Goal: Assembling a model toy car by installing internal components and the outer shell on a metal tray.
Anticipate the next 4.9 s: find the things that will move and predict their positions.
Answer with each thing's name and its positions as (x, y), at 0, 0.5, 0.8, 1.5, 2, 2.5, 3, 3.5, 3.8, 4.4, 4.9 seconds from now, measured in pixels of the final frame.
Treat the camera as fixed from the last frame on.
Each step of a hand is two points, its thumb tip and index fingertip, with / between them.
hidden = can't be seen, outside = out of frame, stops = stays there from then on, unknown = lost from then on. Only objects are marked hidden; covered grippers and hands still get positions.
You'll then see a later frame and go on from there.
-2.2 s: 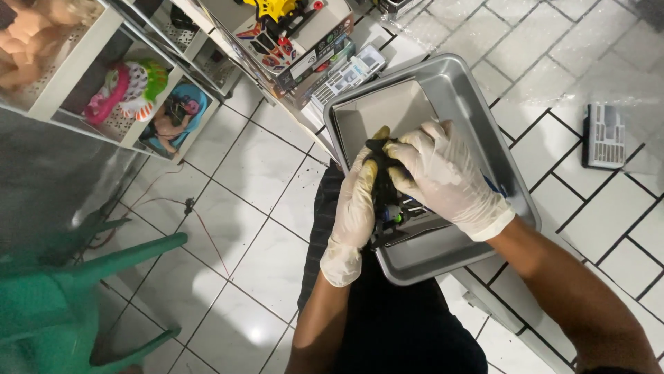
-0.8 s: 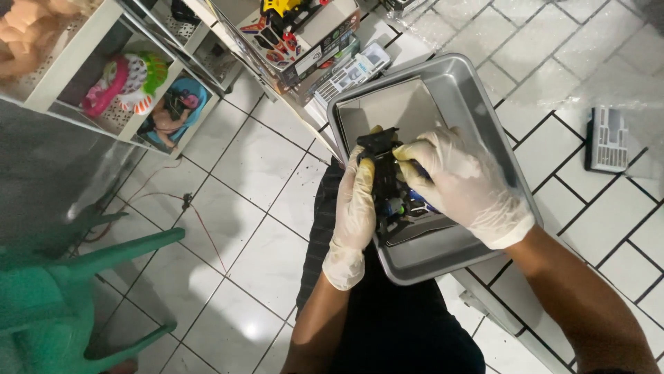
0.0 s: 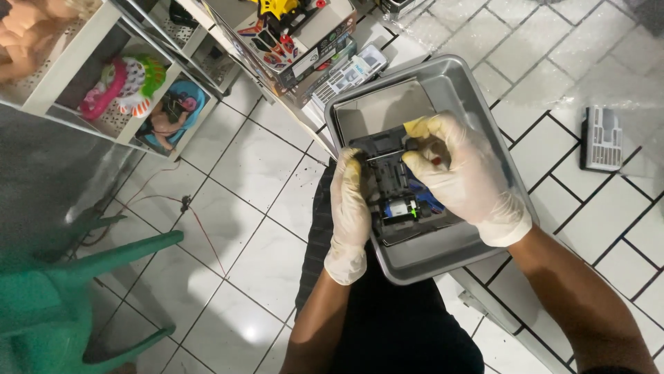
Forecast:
black toy car chassis: (390, 181) (379, 177) (390, 184) (382, 181) (364, 167) stops
metal axle with black wheel: (394, 154) (391, 156) (407, 161) (464, 122) (436, 134) (386, 150) (381, 157) (388, 154) (392, 148) (395, 144) hidden
small silver and blue motor: (396, 209) (403, 192) (411, 202) (407, 206) (389, 191) hidden hidden hidden hidden hidden hidden
left hand: (354, 156)/(374, 147) (370, 165)/(368, 164) (383, 170)/(380, 172) (363, 168)/(357, 177) (332, 169)/(343, 148) (375, 172)/(368, 134) (385, 173)/(376, 169) (391, 166)/(384, 165) (398, 161)/(391, 160) (403, 165)/(395, 167) (413, 158)/(410, 146)
right hand: (402, 156)/(414, 133) (391, 166)/(410, 149) (404, 162)/(416, 149) (476, 123)/(470, 93) (432, 133)/(428, 121) (385, 180)/(388, 161) (390, 170)/(387, 166) (395, 166)/(399, 159) (398, 161)/(405, 150) (410, 159)/(405, 152) (440, 145)/(438, 136)

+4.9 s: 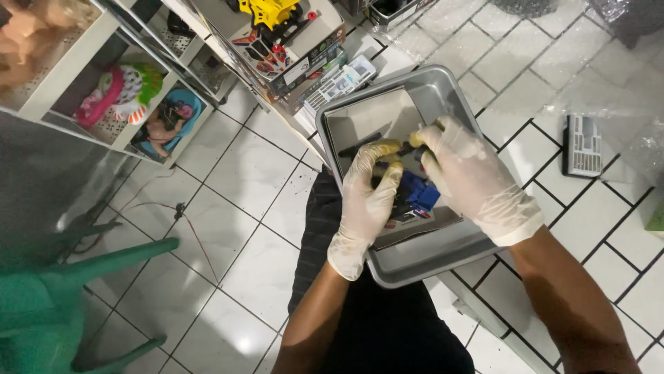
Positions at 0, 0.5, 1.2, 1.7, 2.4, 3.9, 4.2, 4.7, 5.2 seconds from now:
black toy car chassis: (380, 169) (380, 169) (380, 169) (380, 169) (380, 169) (380, 169) (380, 169) (358, 158) (333, 172)
small silver and blue motor: (379, 196) (379, 196) (379, 196) (379, 196) (379, 196) (379, 196) (379, 196) (380, 181) (376, 174)
left hand: (398, 164)/(394, 151) (407, 167)/(400, 157) (396, 173)/(392, 169) (391, 182)/(377, 168) (376, 183)/(363, 175) (391, 175)/(384, 168) (361, 173)/(350, 152) (336, 164)/(317, 139) (363, 168)/(359, 159)
right hand: (424, 151)/(422, 142) (414, 160)/(410, 152) (393, 154)/(400, 149) (392, 169)/(390, 169) (377, 183)/(375, 169) (415, 160)/(407, 151) (417, 173)/(414, 156) (391, 186)/(397, 163) (377, 191)/(381, 155)

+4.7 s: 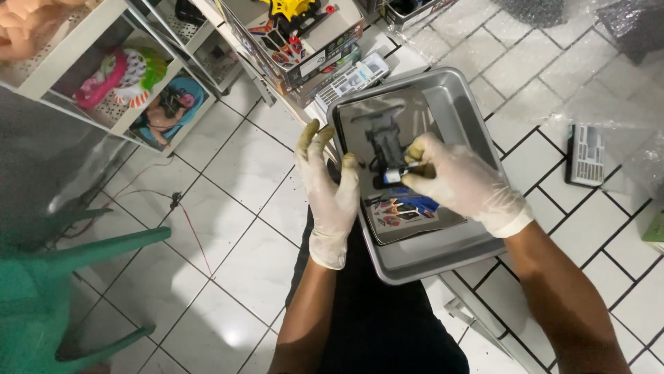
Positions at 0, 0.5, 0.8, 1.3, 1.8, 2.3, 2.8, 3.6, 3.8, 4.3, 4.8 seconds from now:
black toy car chassis: (386, 149) (363, 161) (373, 168) (370, 158) (366, 153) (367, 146) stops
small silver and blue motor: (392, 177) (391, 169) (399, 173) (403, 169) (401, 163) (395, 169) (392, 177) (402, 191) (407, 197) (405, 195) hidden
left hand: (350, 157)/(333, 131) (377, 163)/(373, 154) (388, 173)/(380, 164) (389, 166)/(373, 171) (380, 164)/(336, 126) (402, 184)/(392, 165) (399, 188)/(391, 172) (407, 203)/(401, 191) (414, 207)/(406, 194) (409, 205)/(402, 198) (364, 192)/(364, 203)
right hand: (403, 182)/(409, 160) (390, 186)/(398, 150) (397, 185)/(411, 158) (397, 174)/(408, 165) (411, 169)/(415, 153) (399, 172)/(404, 150) (405, 179)/(404, 167) (437, 195)/(439, 191) (425, 204)/(439, 196) (420, 198)/(431, 190) (523, 115)/(511, 112)

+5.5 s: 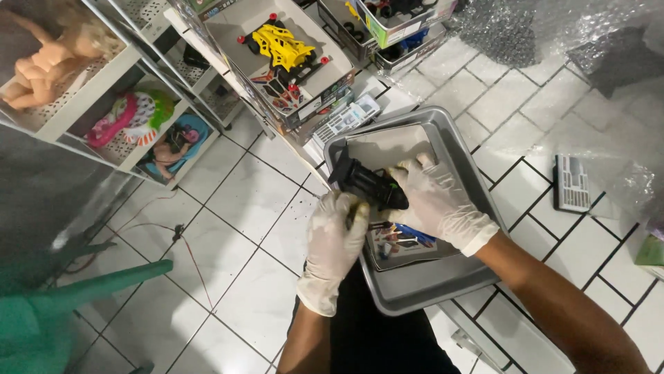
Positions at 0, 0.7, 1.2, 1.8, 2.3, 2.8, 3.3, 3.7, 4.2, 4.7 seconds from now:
black toy car chassis: (369, 184) (356, 193) (366, 201) (383, 194) (376, 198) (375, 196) (375, 194) (375, 192) (375, 210) (377, 209)
metal axle with black wheel: hidden hidden (416, 203) (439, 178) (428, 182) (429, 186) (420, 202) (420, 198) (427, 202) (420, 217)
left hand: (367, 209)/(359, 209) (384, 214)/(382, 213) (400, 221)/(399, 220) (394, 222)/(391, 236) (396, 218)/(397, 228) (380, 208)/(396, 228) (392, 199)/(389, 214) (375, 200)/(398, 201) (405, 229)/(401, 205) (372, 222)/(385, 221)
right hand: (390, 221)/(394, 183) (381, 237)/(388, 167) (399, 210)/(406, 200) (432, 164)/(430, 165) (414, 171)/(415, 166) (426, 169)/(430, 168) (408, 190)/(409, 189) (414, 180)/(410, 182) (393, 208)/(395, 190) (401, 205)/(401, 196)

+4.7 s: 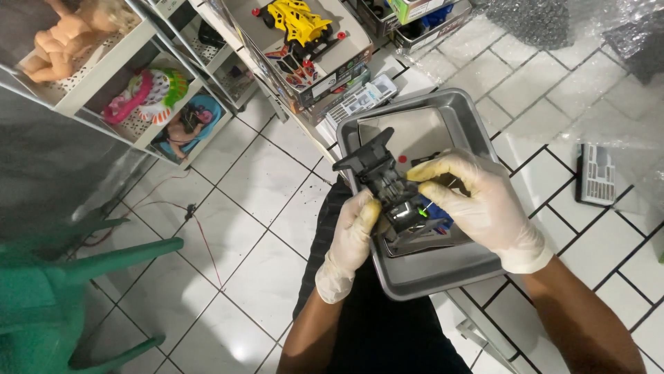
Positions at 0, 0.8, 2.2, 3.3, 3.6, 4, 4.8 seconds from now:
black toy car chassis: (389, 190) (380, 188) (395, 192) (395, 195) (389, 178) (377, 172) (369, 185)
metal axle with black wheel: (434, 199) hidden hidden (432, 176) (436, 172) (430, 178) (414, 185)
left hand: (384, 203)/(397, 203) (382, 193)/(383, 208) (386, 207)/(378, 225) (392, 189)/(394, 179) (397, 192)/(389, 199) (386, 184)/(372, 212) (377, 182)/(381, 212)
right hand: (415, 187)/(416, 177) (427, 207)/(420, 195) (413, 224)/(415, 215) (425, 189)/(430, 167) (421, 185)/(428, 161) (412, 188)/(416, 168) (397, 202)/(402, 161)

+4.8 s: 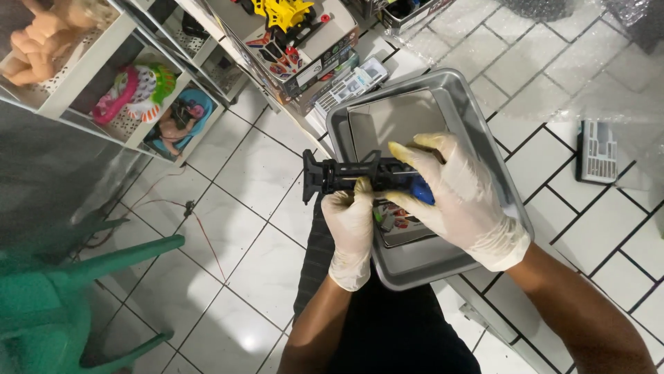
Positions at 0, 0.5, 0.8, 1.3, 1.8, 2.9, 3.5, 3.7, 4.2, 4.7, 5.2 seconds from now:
black toy car chassis: (359, 176) (374, 178) (393, 143) (392, 128) (390, 152) (403, 145) stops
metal axle with black wheel: (407, 172) (422, 152) (433, 146) (421, 158) hidden (399, 196) (416, 185) (417, 187) (418, 185) (415, 180) (410, 180)
left hand: (369, 171)/(375, 202) (375, 164)/(371, 156) (398, 169)/(378, 164) (384, 162)/(374, 148) (371, 164)/(371, 151) (335, 178)/(381, 143) (390, 188)/(383, 176) (386, 188)/(378, 174) (391, 191)/(383, 184) (393, 188)/(385, 185) (400, 187)/(392, 186)
right hand: (391, 191)/(394, 148) (430, 156)/(420, 137) (445, 151)/(438, 143) (419, 165)/(416, 153) (404, 191)/(406, 179) (384, 204)/(390, 183) (394, 187)/(403, 164) (392, 187)/(402, 163) (398, 184)/(406, 164) (399, 182)/(405, 169) (405, 181)/(409, 173)

